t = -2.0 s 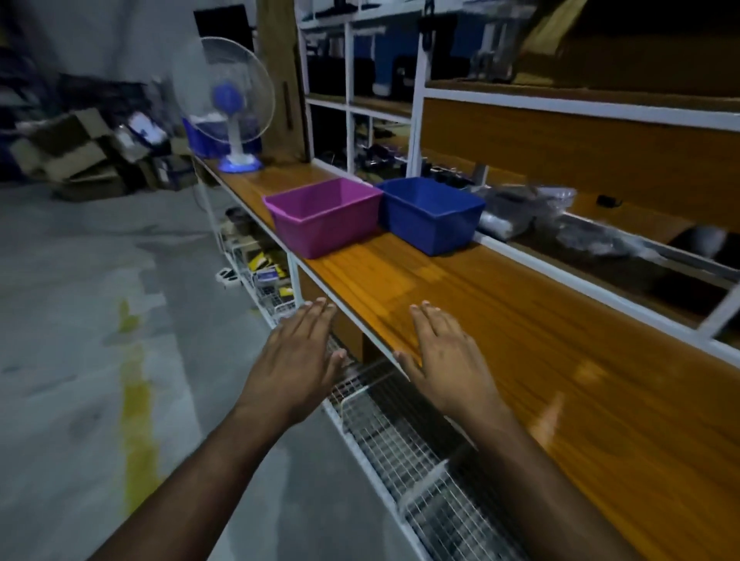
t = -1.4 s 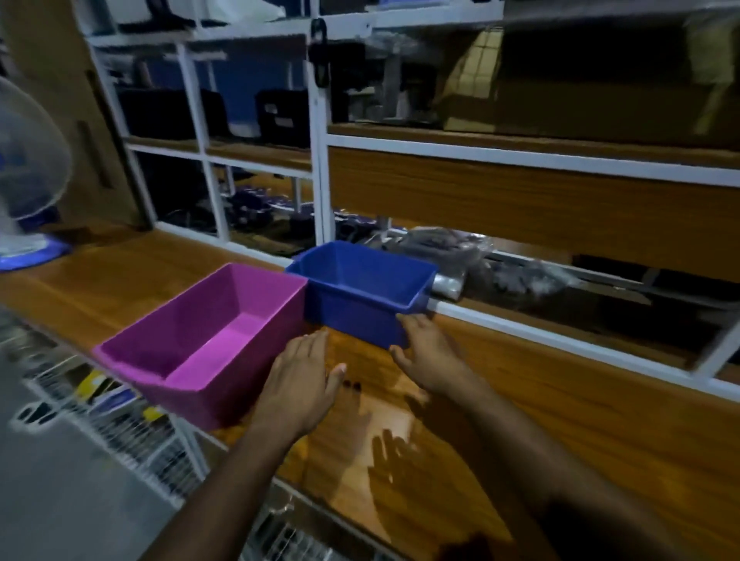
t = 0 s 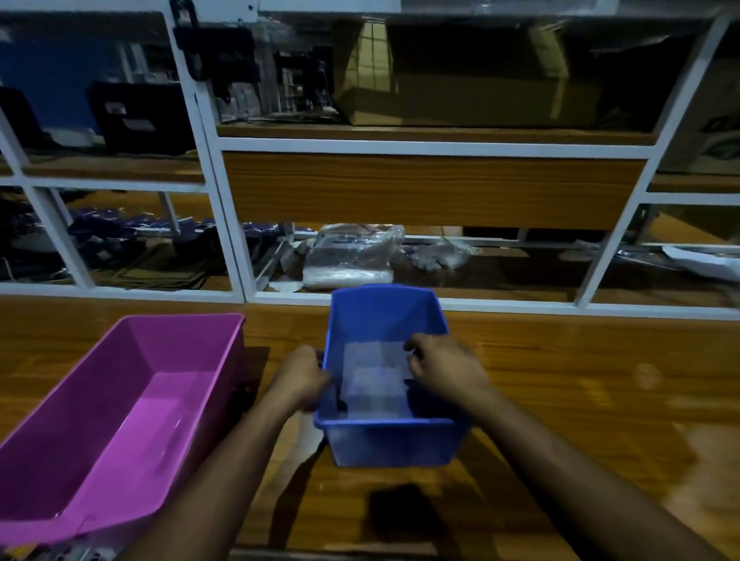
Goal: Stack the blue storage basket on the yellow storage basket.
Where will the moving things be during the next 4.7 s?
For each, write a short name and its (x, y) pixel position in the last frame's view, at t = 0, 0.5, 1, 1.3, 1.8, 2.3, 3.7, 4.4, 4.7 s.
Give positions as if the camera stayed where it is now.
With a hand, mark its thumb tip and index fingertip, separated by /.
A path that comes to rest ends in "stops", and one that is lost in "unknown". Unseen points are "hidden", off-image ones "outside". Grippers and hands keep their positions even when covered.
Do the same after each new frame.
blue storage basket: (384, 372) (417, 460) (418, 436) (407, 390) (408, 389) (468, 435) hidden hidden outside
left hand: (327, 379)/(337, 369) (368, 366)/(390, 366) (373, 352)/(382, 338) (358, 357)/(347, 330) (343, 364)/(355, 361) (394, 398)/(412, 384) unknown
right hand: (409, 354)/(404, 345) (397, 368)/(390, 355) (450, 347)/(452, 352) (474, 340)/(471, 353) (476, 360)/(466, 362) (568, 436)/(554, 413) unknown

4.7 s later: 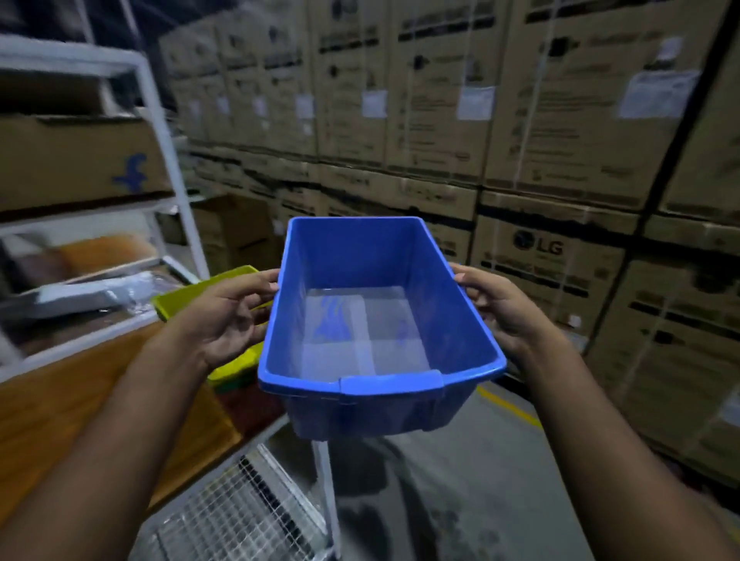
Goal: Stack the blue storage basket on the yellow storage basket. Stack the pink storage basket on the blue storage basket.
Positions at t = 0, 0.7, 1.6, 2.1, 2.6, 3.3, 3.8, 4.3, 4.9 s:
blue storage basket: (368, 320) (245, 271) (245, 324) (248, 322) (245, 321) (222, 323) stops
left hand: (279, 291)/(296, 275) (165, 260)/(170, 255) (181, 333)/(181, 323) (186, 330)/(182, 324) (191, 336)/(185, 328) (174, 358)/(148, 348) outside unknown
right hand: (456, 287)/(435, 275) (291, 230)/(278, 228) (286, 290)/(280, 287) (288, 287)/(285, 287) (286, 287)/(282, 285) (239, 317)/(225, 295) outside unknown

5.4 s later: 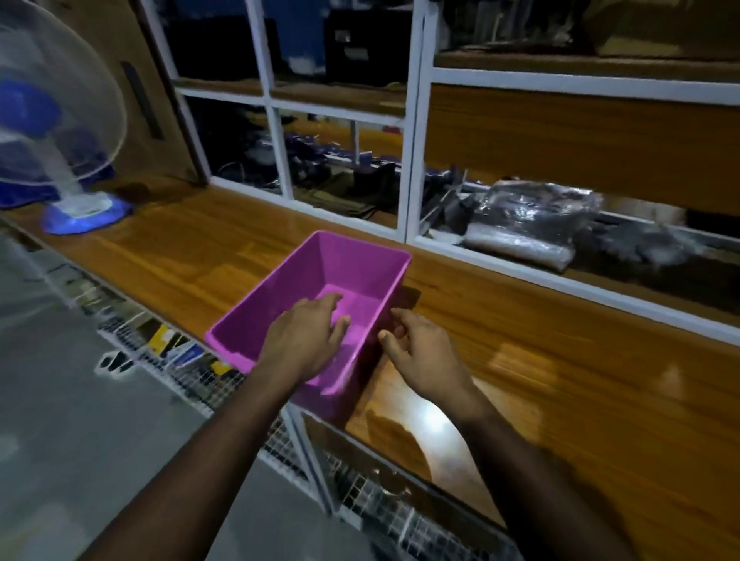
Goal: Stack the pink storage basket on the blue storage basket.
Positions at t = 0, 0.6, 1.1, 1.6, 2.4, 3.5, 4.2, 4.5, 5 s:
pink storage basket: (318, 318) (346, 325) (391, 340) (407, 349) outside hidden hidden hidden hidden
left hand: (346, 318)/(339, 294) (303, 278)/(302, 255) (329, 285)/(341, 288) (341, 311)/(365, 293) outside unknown
right hand: (383, 333)/(390, 313) (393, 324)/(400, 306) (455, 344)/(457, 329) (479, 351)/(470, 335) outside unknown

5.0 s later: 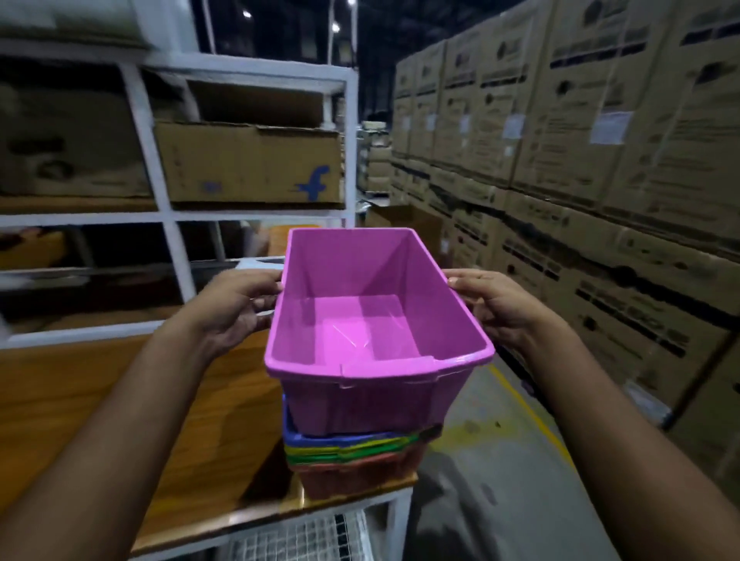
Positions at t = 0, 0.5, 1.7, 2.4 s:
pink storage basket: (368, 324) (357, 341) (355, 360) (359, 359)
left hand: (281, 295)/(296, 282) (276, 309)/(287, 308) (282, 351)/(292, 340) (310, 391)/(285, 362)
right hand: (451, 288)/(435, 280) (417, 293)/(404, 298) (414, 335)/(404, 334) (409, 366)/(408, 333)

